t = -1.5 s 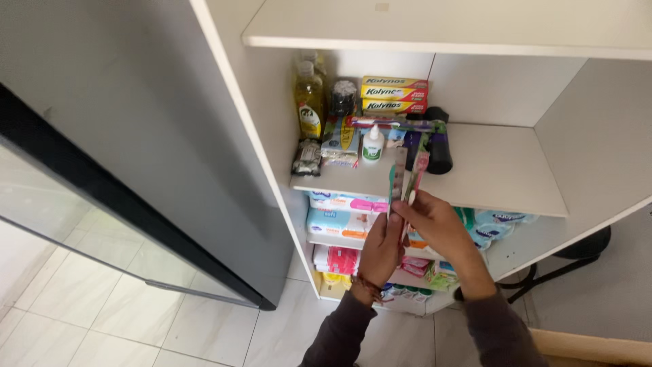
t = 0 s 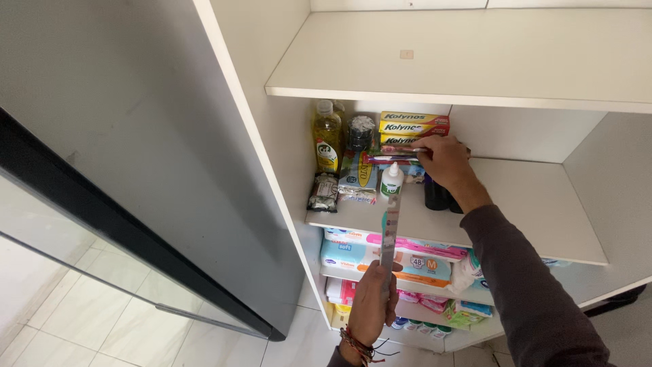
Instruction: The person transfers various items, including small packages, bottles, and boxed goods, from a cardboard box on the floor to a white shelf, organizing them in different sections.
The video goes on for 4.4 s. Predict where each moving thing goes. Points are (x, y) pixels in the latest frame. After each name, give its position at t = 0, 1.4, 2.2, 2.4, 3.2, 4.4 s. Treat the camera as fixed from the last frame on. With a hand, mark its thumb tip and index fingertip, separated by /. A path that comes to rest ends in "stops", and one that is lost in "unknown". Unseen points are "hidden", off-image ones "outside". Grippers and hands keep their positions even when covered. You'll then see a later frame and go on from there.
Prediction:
green Colgate toothbrush pack: (390, 236) (445, 182) (399, 155) (402, 155) (412, 155) (412, 155)
left hand: (379, 263)/(401, 273) (436, 281)/(424, 257) (392, 299)/(397, 290) (397, 302)/(401, 292) (408, 307)/(411, 301) outside
right hand: (422, 154)/(416, 147) (448, 193)/(454, 177) (409, 163)/(401, 144) (414, 159)/(409, 148) (457, 215)/(459, 207) outside

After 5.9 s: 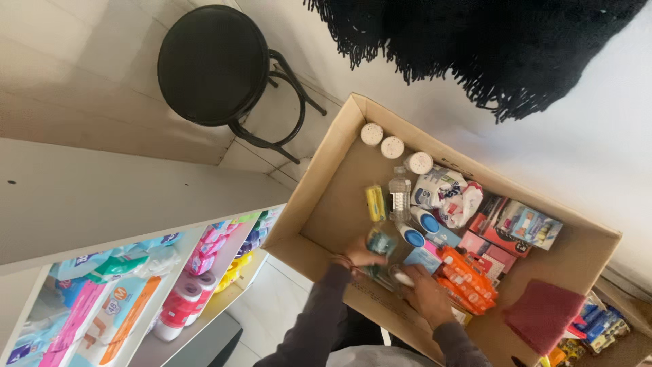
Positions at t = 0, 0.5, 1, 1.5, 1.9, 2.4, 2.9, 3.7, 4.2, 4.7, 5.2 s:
green-faced scouring sponge: (381, 243) (386, 203) (385, 203) (369, 214) (355, 227) (233, 316) outside outside outside outside outside
yellow packaged sponge: (375, 203) (375, 203) (373, 194) (359, 194) (385, 218) (276, 279) (66, 321) outside outside outside outside
left hand: (387, 257)/(374, 241) (395, 209)/(372, 218) (394, 209)/(379, 207) (377, 217)/(368, 216) (358, 247)/(357, 247) (224, 348)/(207, 310) outside outside outside outside outside
right hand: (403, 287)/(401, 272) (382, 263)/(387, 252) (383, 268)/(391, 250) (441, 256)/(435, 255) (387, 252)/(393, 228) (263, 309)/(268, 279) outside/(19, 334) outside outside outside outside

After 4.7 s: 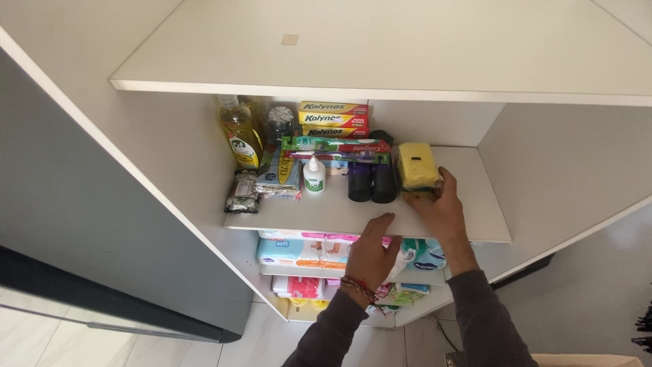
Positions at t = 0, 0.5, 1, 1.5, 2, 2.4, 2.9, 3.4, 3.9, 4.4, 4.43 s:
green-faced scouring sponge: (419, 191) (414, 174) (405, 172) stops
yellow packaged sponge: (417, 165) (412, 148) (406, 147) stops
white and purple detergent bag: outside outside outside outside outside outside outside outside outside outside (638, 312)
left hand: (397, 240)/(393, 220) (398, 240)/(396, 221) (448, 278)/(448, 261) outside outside outside outside outside outside outside outside/(634, 349)
right hand: (403, 193)/(438, 173) (400, 174)/(429, 161) (451, 277)/(453, 256) outside outside outside outside outside outside outside outside

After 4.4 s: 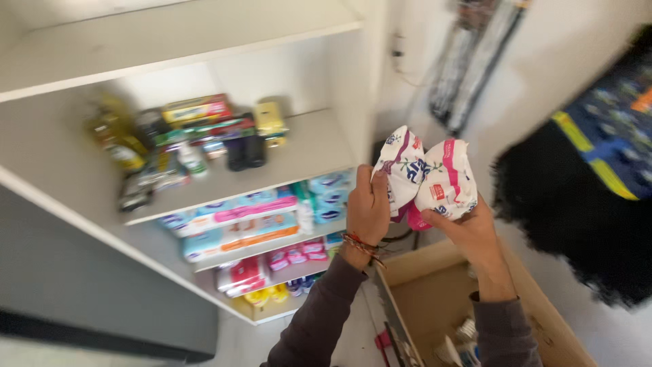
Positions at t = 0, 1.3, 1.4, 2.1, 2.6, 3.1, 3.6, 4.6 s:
white and purple detergent bag: (401, 169) (302, 118) stops
white and pink detergent bag: (445, 182) (323, 115) (321, 114) (319, 98) stops
white bottle with blue cap: (476, 355) (476, 355) (476, 355) (476, 355) (476, 355) (476, 355) (479, 357) (403, 228)
white bottle with blue cap: (495, 350) (495, 350) (495, 350) (495, 350) (495, 350) (495, 350) (492, 349) (437, 227)
left hand: (377, 171)/(383, 185) (303, 147)/(300, 141) (302, 147)/(298, 138) (314, 151)/(308, 149) (374, 228)/(371, 221) (453, 328)/(451, 326) (480, 359)/(480, 345) (410, 220)/(406, 211)
right hand: (423, 214)/(444, 187) (311, 133)/(332, 120) (318, 136)/(332, 119) (323, 149)/(325, 138) (384, 272)/(384, 262) (497, 343)/(513, 340) (477, 363)/(491, 338) (428, 233)/(434, 219)

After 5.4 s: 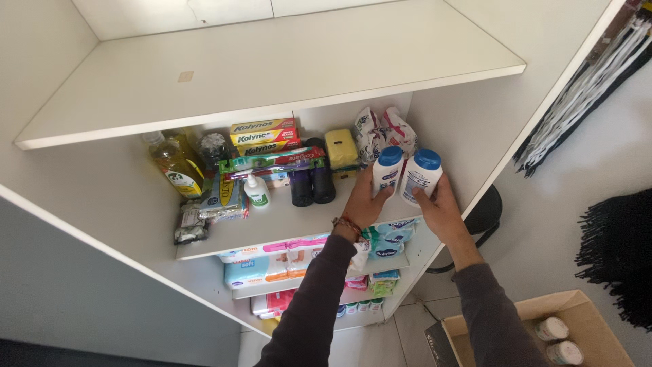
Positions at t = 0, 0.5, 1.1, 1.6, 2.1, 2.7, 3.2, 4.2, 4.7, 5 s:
white bottle with blue cap: (387, 171) (389, 164) (402, 157) (405, 156) (413, 152) stops
white bottle with blue cap: (420, 176) (405, 175) (421, 173) (419, 169) (430, 168) stops
round cotton swab tub: (551, 329) (551, 329) (551, 329) (551, 329) (551, 329) (551, 329) (551, 329) (539, 340) (515, 273) (423, 243)
round cotton swab tub: (563, 353) (563, 353) (563, 353) (563, 353) (563, 353) (563, 353) (563, 353) outside (542, 301) (454, 263)
round cotton swab tub: outside outside outside outside outside outside outside outside (572, 322) (483, 298)
left hand: (391, 186)/(380, 166) (384, 185)/(381, 173) (386, 179)/(383, 175) (389, 184)/(387, 174) (419, 248)/(419, 241) outside (561, 366)/(558, 336) outside/(560, 355) (557, 319)/(544, 284) (475, 286)/(453, 247)
right hand: (416, 191)/(426, 172) (388, 197)/(418, 187) (414, 200)/(430, 189) (405, 203)/(422, 191) (426, 256)/(426, 246) outside outside outside (566, 329)/(578, 304) (493, 313)/(475, 281)

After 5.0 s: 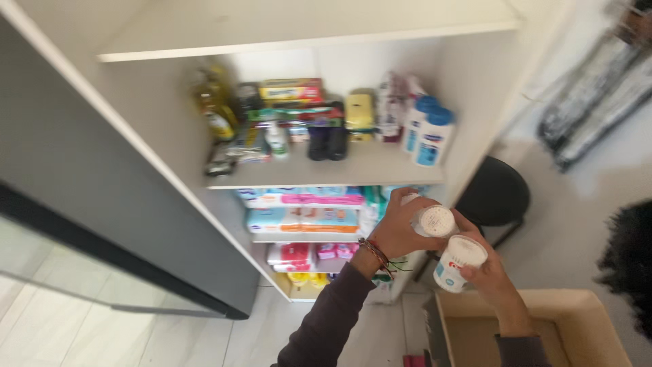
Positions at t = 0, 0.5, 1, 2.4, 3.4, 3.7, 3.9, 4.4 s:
round cotton swab tub: (411, 203) (310, 188) (293, 153) (289, 136) stops
round cotton swab tub: (434, 222) (327, 190) (334, 128) stops
round cotton swab tub: (459, 262) (357, 222) (348, 202) (370, 177) (301, 109) (368, 110) (363, 106) (371, 113)
left hand: (445, 241)/(436, 207) (315, 205)/(314, 172) (294, 166)/(283, 146) (350, 168)/(355, 162) (292, 174)/(292, 172) stops
right hand: (458, 269)/(451, 242) (362, 231)/(352, 199) (345, 203)/(347, 179) (362, 179)/(366, 159) (286, 116)/(303, 97) (354, 111)/(374, 98) (345, 107)/(367, 98) (352, 130)/(380, 109)

